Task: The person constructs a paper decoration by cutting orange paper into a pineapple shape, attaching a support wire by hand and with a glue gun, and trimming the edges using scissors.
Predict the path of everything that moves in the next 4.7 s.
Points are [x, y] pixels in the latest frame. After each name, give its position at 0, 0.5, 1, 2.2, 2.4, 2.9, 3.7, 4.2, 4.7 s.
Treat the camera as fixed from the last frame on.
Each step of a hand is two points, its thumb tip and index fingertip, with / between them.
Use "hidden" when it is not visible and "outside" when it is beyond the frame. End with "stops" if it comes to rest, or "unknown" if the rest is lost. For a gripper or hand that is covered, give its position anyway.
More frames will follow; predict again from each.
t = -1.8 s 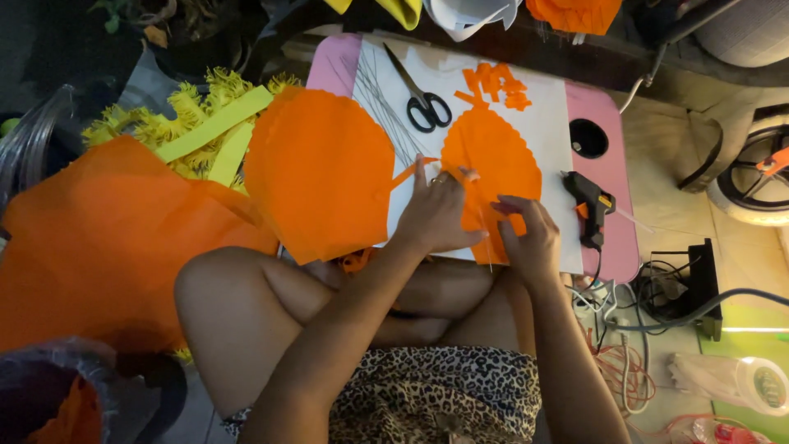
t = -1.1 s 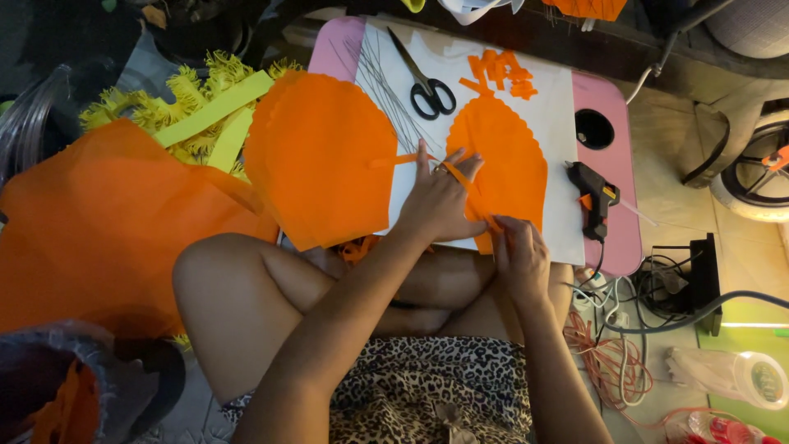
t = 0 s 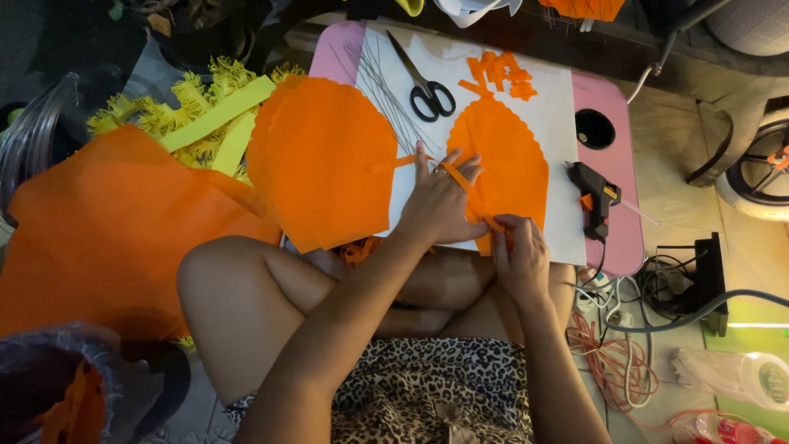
narrow orange paper strip: [459, 176] [461, 171] [466, 157] [478, 166] [479, 168] [474, 174] [466, 173] [468, 179] [469, 179]
left hand: [488, 226]/[481, 169] [472, 205]/[478, 167] [477, 209]/[481, 160] [471, 186]/[488, 161] [469, 187]/[486, 164] [472, 189]/[487, 164] [478, 187]/[484, 154] [485, 190]/[486, 165] [494, 207]/[491, 166]
right hand: [497, 227]/[500, 219] [505, 244]/[498, 217] [493, 194]/[484, 177] [492, 228]/[493, 199] [497, 235]/[496, 205] [503, 251]/[500, 223] [487, 204]/[489, 170] [505, 226]/[492, 191] [524, 245]/[507, 226]

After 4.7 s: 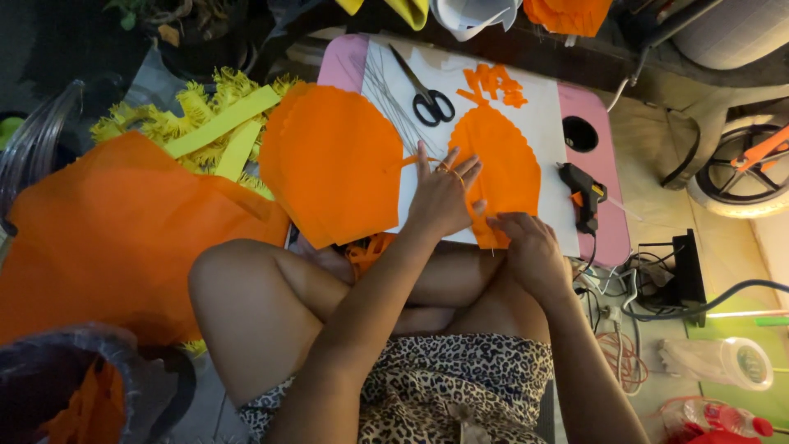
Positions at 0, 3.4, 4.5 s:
narrow orange paper strip: [459, 178] [445, 270] [479, 230]
left hand: [483, 203]/[479, 165] [473, 289]/[479, 286] [489, 232]/[480, 257]

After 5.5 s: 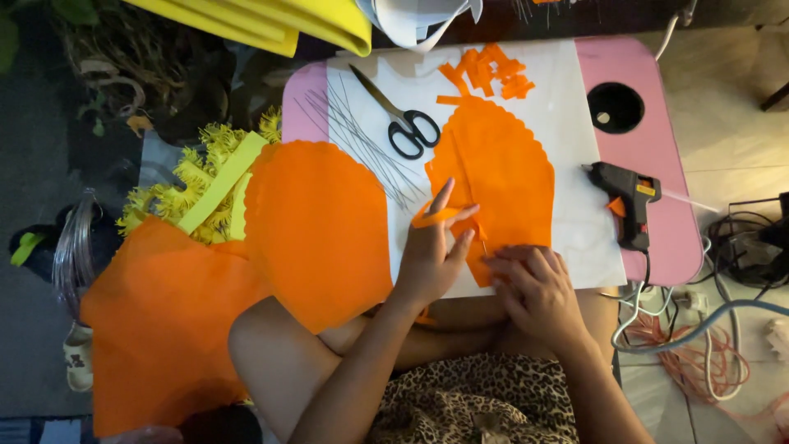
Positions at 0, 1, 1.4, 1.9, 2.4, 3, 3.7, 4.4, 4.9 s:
narrow orange paper strip: [454, 215] [434, 243] [427, 243] [435, 196] [434, 193] [432, 198] stops
black hot glue gun: [629, 194] [629, 194] [629, 194] [629, 194] [629, 194] [618, 189] [627, 225] [535, 250] [532, 247]
left hand: [465, 228]/[450, 178] [494, 296]/[485, 305] [498, 314]/[504, 295] [484, 275]/[483, 249] [484, 267]/[476, 235] [483, 270]/[469, 233] [489, 282]/[467, 234] [487, 290]/[467, 236] [485, 289]/[465, 236]
right hand: [492, 282]/[491, 267] [506, 274]/[494, 266] [508, 273]/[497, 266] [506, 271]/[499, 270] [507, 271]/[493, 266] [624, 210]/[652, 219] [611, 245]/[617, 211] [530, 260]/[555, 262] [529, 257]/[559, 264]

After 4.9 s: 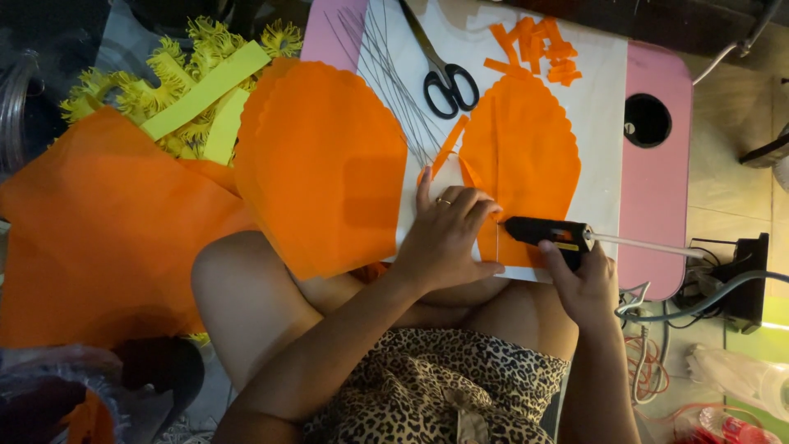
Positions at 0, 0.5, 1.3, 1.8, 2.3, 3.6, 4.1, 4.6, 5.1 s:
black hot glue gun: [557, 237] [557, 242] [554, 250] [554, 253] [557, 260] [559, 267] [566, 251] [555, 237] [555, 237]
right hand: [542, 246]/[567, 259] [539, 250]/[566, 253] [538, 255]/[567, 267] [540, 260]/[569, 272] [533, 267]/[566, 276] [531, 275]/[565, 286] [551, 262]/[570, 276] [540, 243]/[569, 254] [540, 246]/[571, 248]

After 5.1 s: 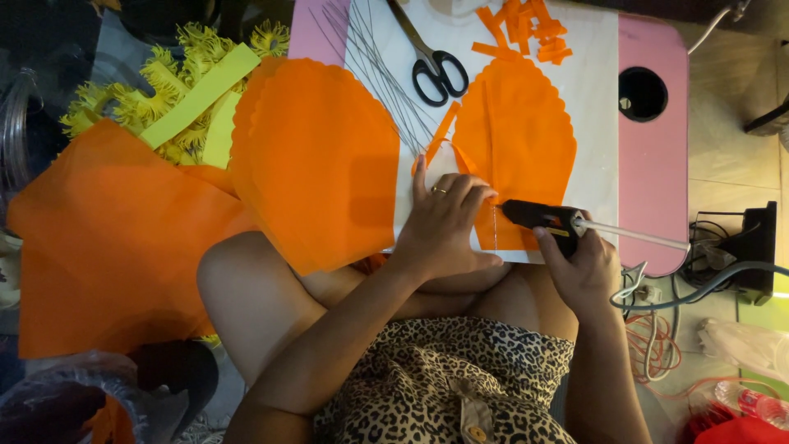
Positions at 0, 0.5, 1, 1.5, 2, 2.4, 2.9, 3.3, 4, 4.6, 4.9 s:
narrow orange paper strip: [460, 157] [463, 154] [464, 149] [466, 154] [464, 168] [472, 194] [499, 212] [498, 215] [497, 212] stops
black hot glue gun: [550, 221] [603, 199] [649, 170] [639, 178] stops
left hand: [500, 261]/[490, 195] [501, 253]/[493, 199] [472, 201]/[476, 188] [476, 211]/[491, 194] [478, 212]/[489, 205] [480, 214]/[482, 216] [483, 215]/[491, 199] [490, 222]/[490, 204] [490, 234]/[492, 202] [490, 214]/[494, 198] [488, 212]/[491, 195]
right hand: [536, 231]/[569, 231] [585, 218]/[638, 219] [649, 184]/[648, 204] [566, 195]/[580, 181] [499, 208]/[510, 200] [508, 227]/[523, 229] [505, 262]/[510, 274] [503, 269]/[507, 274] [517, 249]/[508, 216] [481, 263]/[502, 222] [480, 268]/[502, 226]

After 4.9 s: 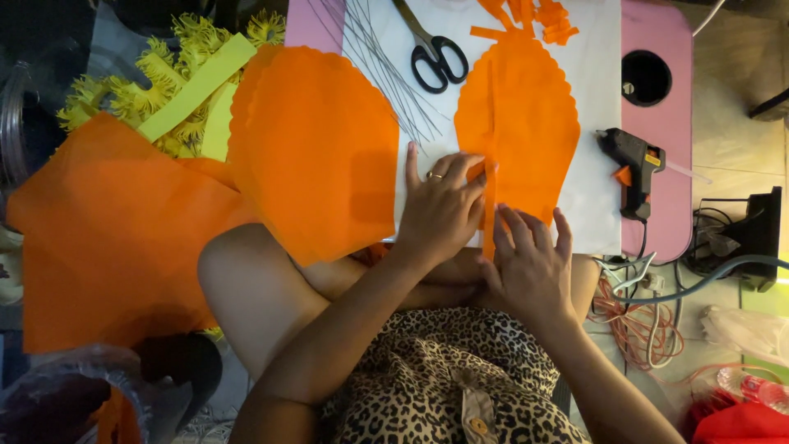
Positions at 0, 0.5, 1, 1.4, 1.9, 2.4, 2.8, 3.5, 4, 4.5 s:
narrow orange paper strip: [491, 195] [490, 196] [489, 195] [486, 194] [488, 198] [501, 214] [495, 230] [493, 243] [507, 240] [496, 228]
black-handled scissors: [424, 39] [424, 39] [424, 39] [424, 39] [424, 39] [424, 39] [422, 28] [530, 192] [585, 287] [563, 304]
scalloped orange paper cutout with support wire: [517, 131] [517, 131] [517, 131] [517, 131] [517, 131] [517, 131] [517, 131] [515, 139] [514, 155] [510, 161]
left hand: [482, 198]/[485, 181] [480, 195]/[484, 180] [479, 196]/[486, 179] [478, 196]/[485, 178] [478, 195]/[487, 175] [492, 212]/[493, 206] [491, 220]/[489, 215] [483, 260]/[509, 235] [492, 261]/[501, 248] [490, 238]/[482, 231]
right hand: [474, 255]/[497, 212] [473, 265]/[497, 222] [498, 239]/[502, 211] [494, 231]/[495, 197] [515, 274]/[505, 250] [517, 148]/[514, 134] [436, 56]/[435, 43] [522, 217]/[507, 181] [576, 324]/[583, 293] [578, 333]/[567, 299]

